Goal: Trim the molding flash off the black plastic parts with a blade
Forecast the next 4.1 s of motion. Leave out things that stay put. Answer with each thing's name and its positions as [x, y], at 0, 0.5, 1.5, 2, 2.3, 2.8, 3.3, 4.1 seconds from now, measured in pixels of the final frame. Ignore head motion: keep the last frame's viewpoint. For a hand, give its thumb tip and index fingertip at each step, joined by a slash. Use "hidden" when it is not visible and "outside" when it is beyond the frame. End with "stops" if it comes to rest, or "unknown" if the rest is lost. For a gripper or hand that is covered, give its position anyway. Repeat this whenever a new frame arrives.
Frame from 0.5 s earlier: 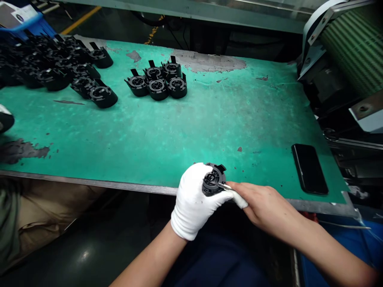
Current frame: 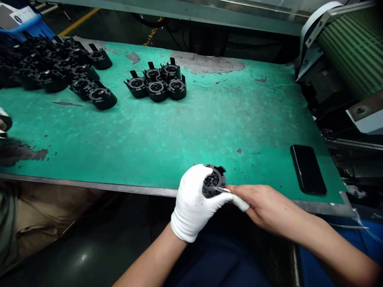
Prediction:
round black plastic part: [213, 181] [213, 181] [203, 178] [205, 177] stops
thin metal trimming blade: [224, 190] [227, 190] [222, 180] [220, 174] [218, 174] [215, 177] stops
left hand: [233, 197]/[216, 175] [233, 199]/[216, 176] [210, 187]/[202, 158] [209, 185]/[204, 157] [209, 185]/[204, 159] stops
right hand: [245, 202]/[222, 194] [245, 202]/[226, 191] [237, 185]/[225, 179] [240, 179]/[223, 171] [237, 180]/[222, 171] [230, 183]/[220, 175] stops

